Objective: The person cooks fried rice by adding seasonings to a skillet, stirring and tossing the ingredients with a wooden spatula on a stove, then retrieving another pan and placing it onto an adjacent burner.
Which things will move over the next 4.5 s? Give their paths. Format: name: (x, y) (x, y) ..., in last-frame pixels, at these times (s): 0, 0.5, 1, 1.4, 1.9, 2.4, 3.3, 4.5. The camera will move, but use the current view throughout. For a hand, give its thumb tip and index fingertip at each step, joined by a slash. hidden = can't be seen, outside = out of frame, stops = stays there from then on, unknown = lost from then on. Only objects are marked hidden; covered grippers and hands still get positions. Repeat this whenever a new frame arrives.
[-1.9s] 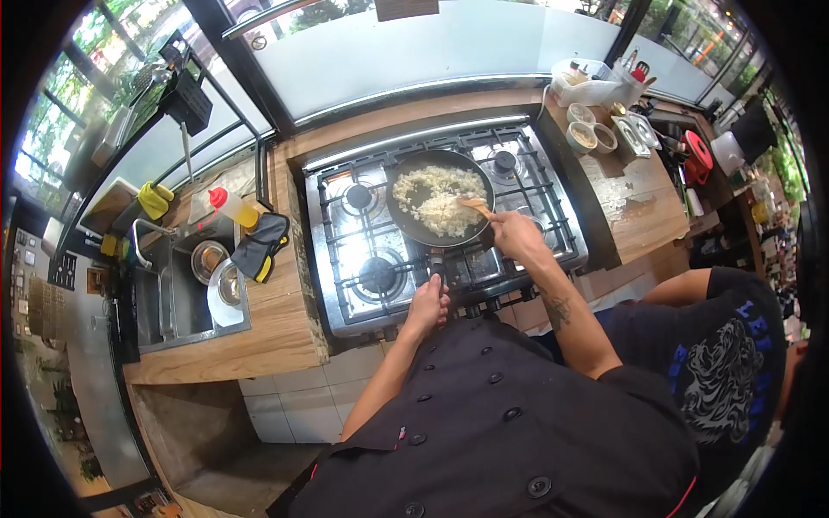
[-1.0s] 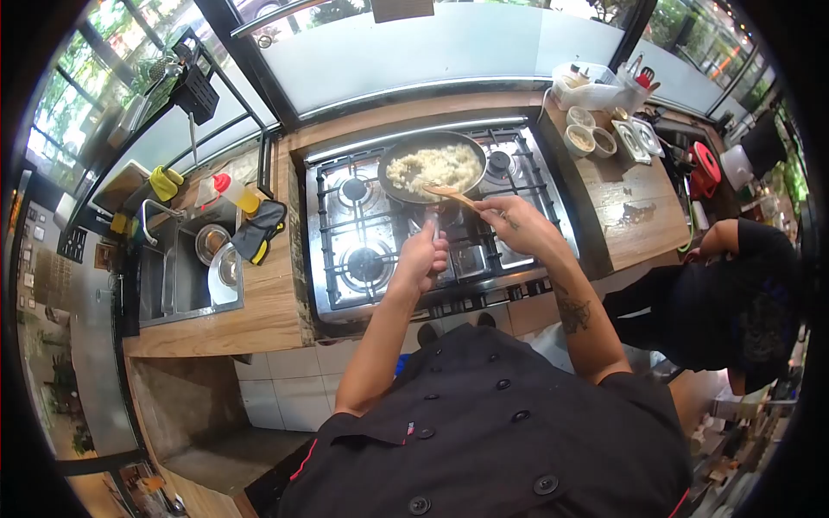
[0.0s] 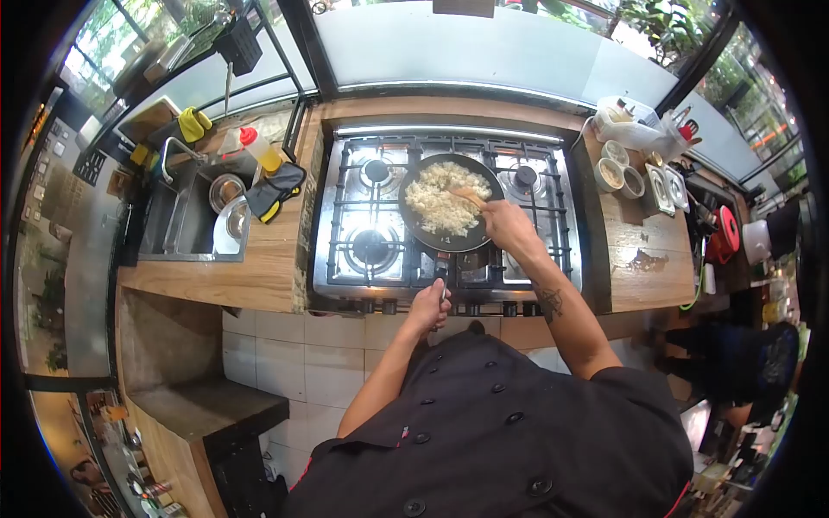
black skillet with rice: (451, 202) (451, 202) (451, 201) (456, 175) (460, 198) (456, 198) (459, 191) (457, 201)
wooden spatula: (475, 199) (481, 210) (449, 214) (479, 190) (476, 208) (460, 189) (496, 197) (473, 203)
left hand: (440, 279)/(448, 295) (439, 277)/(448, 293) (438, 276)/(446, 293) (453, 226)/(462, 245) (452, 270)/(461, 285) (446, 271)/(454, 287) (458, 258)/(468, 264) (452, 275)/(461, 292)
right hand: (487, 220)/(485, 223) (492, 221)/(490, 216) (463, 232)/(458, 229) (503, 212)/(502, 203) (493, 223)/(490, 217) (472, 201)/(468, 200) (517, 217)/(513, 210) (486, 213)/(484, 208)

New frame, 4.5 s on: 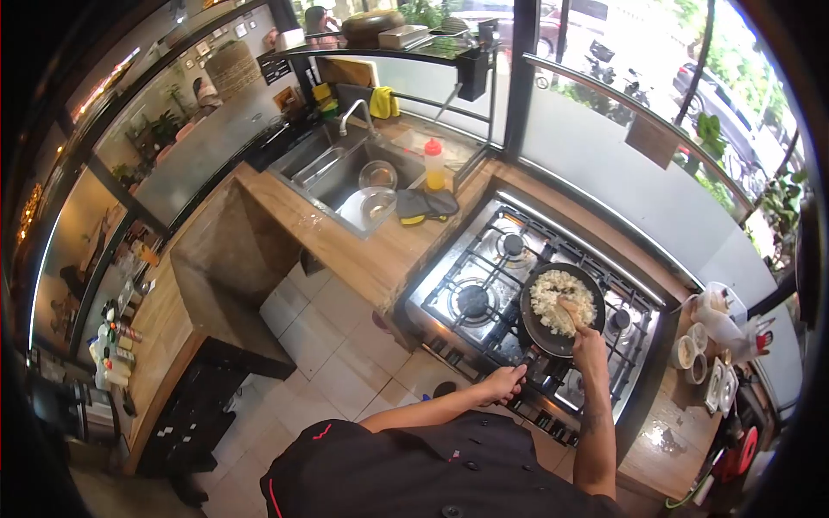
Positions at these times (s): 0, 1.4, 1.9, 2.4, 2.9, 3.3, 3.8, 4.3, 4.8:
wooden spatula: (574, 317) (567, 333) (563, 342) (582, 335) stops
left hand: (526, 363)/(523, 381) (527, 357)/(524, 374) (525, 357)/(522, 374) (532, 362)/(530, 383) (526, 366)/(524, 384) (481, 341)/(478, 339) (381, 123)/(381, 137) (362, 141)/(370, 152) (360, 142)/(367, 149)
right hand: (582, 330)/(582, 326) (578, 352)/(576, 345) (572, 361)/(571, 354) (595, 364)/(594, 355) (578, 353)/(585, 341) (579, 343)/(596, 328) (384, 200)/(386, 189) (350, 147)/(349, 145) (366, 147)/(361, 147)

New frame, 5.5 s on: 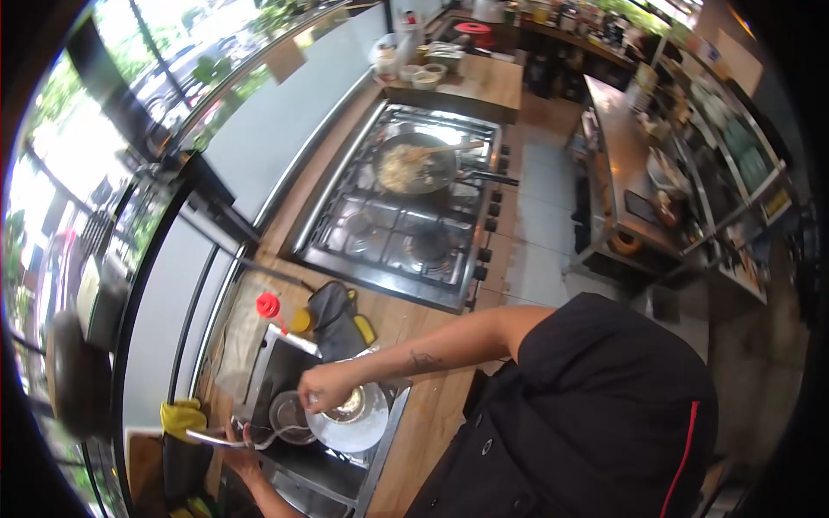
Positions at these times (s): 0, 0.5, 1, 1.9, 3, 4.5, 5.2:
black skillet with rice: (416, 164) (416, 164) (416, 164) (416, 164) (416, 164) (426, 167) (436, 143)
wooden spatula: (438, 150) (438, 150) (438, 150) (438, 150) (438, 150) (439, 170) (442, 113)
left hand: (244, 428)/(230, 421) (244, 450)/(240, 450) (479, 323)/(472, 324) (581, 155)/(580, 147) (474, 166)/(479, 171) (486, 172)/(495, 172) (498, 148)/(509, 150)
right hand: (314, 416)/(312, 411) (371, 403)/(348, 398) (616, 206)/(618, 203) (682, 231)/(677, 233) (479, 135)/(473, 125) (467, 145)/(461, 152) (486, 95)/(475, 96)

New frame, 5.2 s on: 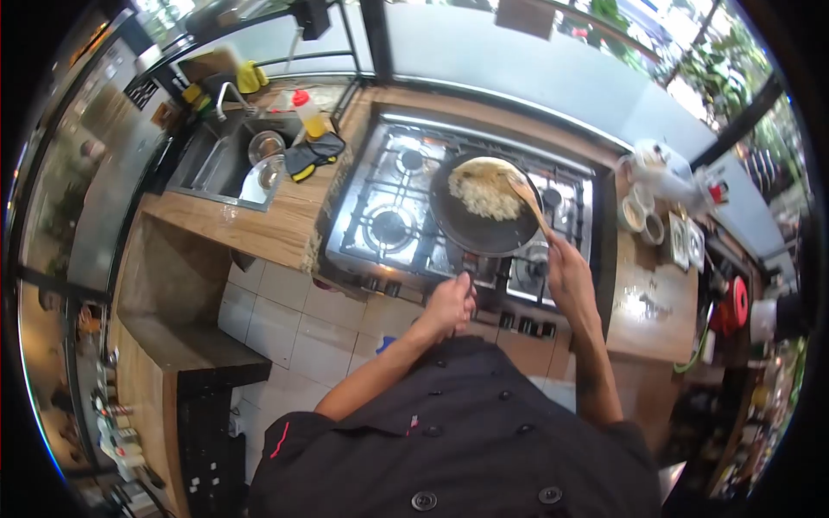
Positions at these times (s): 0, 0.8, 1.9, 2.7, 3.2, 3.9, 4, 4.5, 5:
black skillet with rice: (486, 205) (472, 219) (474, 208) (475, 209) (475, 208) (481, 187) (483, 172) (476, 191) (470, 199)
wooden spatula: (534, 207) (504, 223) (486, 213) (511, 224) (504, 243) (515, 207) (525, 196) (521, 196) (485, 212)
left hand: (466, 272)/(473, 293) (462, 265)/(470, 283) (456, 273)/(462, 287) (456, 274)/(462, 288) (456, 273)/(463, 288) (466, 229)/(476, 246) (467, 230)/(477, 247) (464, 256)/(472, 272) (456, 262)/(464, 276)
right hand: (552, 251)/(550, 236) (527, 249)/(523, 242) (499, 232)/(498, 234) (528, 244)/(525, 237) (521, 266)/(519, 258) (542, 232)/(540, 227) (554, 230)/(552, 222) (555, 236)/(553, 221) (500, 224)/(500, 226)

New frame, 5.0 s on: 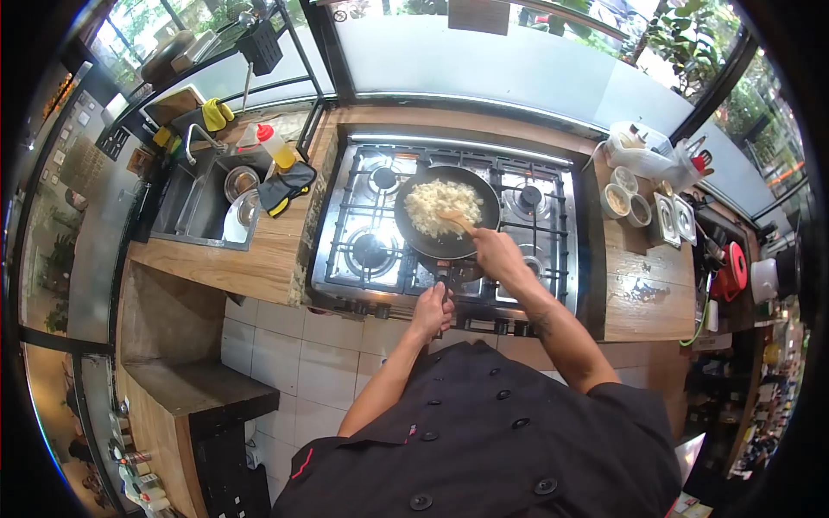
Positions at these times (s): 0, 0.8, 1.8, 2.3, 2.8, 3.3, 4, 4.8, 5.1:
black skillet with rice: (447, 212) (448, 213) (451, 213) (453, 205) (467, 195) (459, 217) (455, 220) (468, 205) (461, 210)
wooden spatula: (464, 223) (436, 213) (481, 241) (487, 221) (515, 201) (470, 226) (479, 210) (506, 199) (513, 199)
left hand: (439, 280)/(449, 293) (441, 283)/(447, 297) (441, 283)/(447, 295) (448, 255)/(457, 268) (464, 265)/(474, 276) (454, 286)/(461, 296) (449, 293)/(456, 302) (463, 267)/(471, 281) (454, 285)/(462, 297)
right hand: (478, 236)/(479, 238) (461, 229)/(460, 229) (500, 259)/(497, 253) (515, 251)/(511, 243) (548, 249)/(543, 236) (490, 244)/(487, 242) (489, 234)/(487, 233) (537, 241)/(534, 229) (540, 234)/(536, 224)

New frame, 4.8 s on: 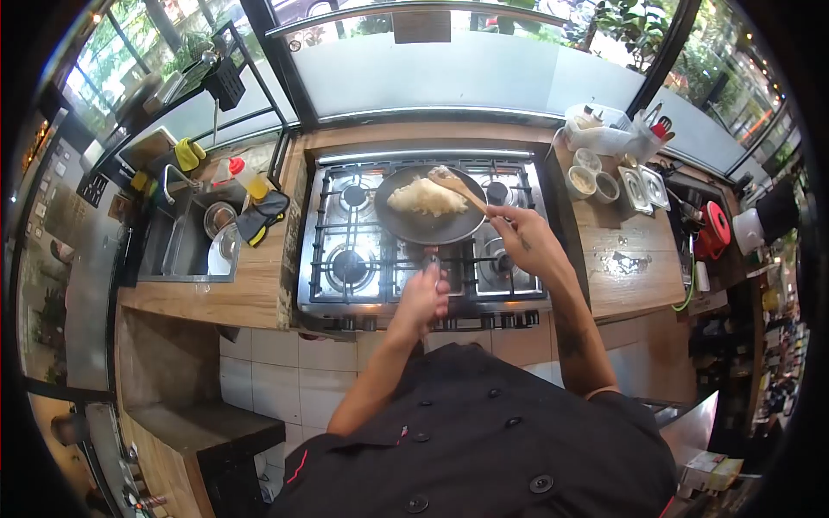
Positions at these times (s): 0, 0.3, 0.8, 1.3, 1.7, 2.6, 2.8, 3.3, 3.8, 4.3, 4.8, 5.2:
black skillet with rice: (430, 205) (425, 210) (424, 219) (424, 219) (426, 219) (424, 220) (424, 219) (426, 216) (439, 220) (431, 222) stops
wooden spatula: (464, 192) (469, 190) (440, 223) (448, 220) (459, 234) (448, 216) (452, 216) (455, 210) (471, 198) (446, 226) (432, 224) (467, 220)
left hand: (434, 264)/(444, 276) (429, 282)/(439, 293) (428, 285)/(436, 295) (428, 287)/(435, 297) (429, 286)/(437, 296) (427, 287)/(435, 298) (428, 286)/(435, 297) (431, 269)/(439, 279) (441, 275)/(449, 286) (433, 291)/(442, 300) (427, 294)/(436, 300) (425, 285)/(435, 294)
right hand: (499, 225)/(495, 216) (500, 219)/(496, 210) (451, 232)/(450, 234) (466, 232)/(464, 228) (476, 247)/(473, 245) (462, 231)/(464, 226) (472, 230)/(475, 238) (484, 233)/(487, 243) (499, 225)/(504, 230) (467, 240)/(468, 238) (455, 238)/(456, 239) (486, 236)/(486, 234)

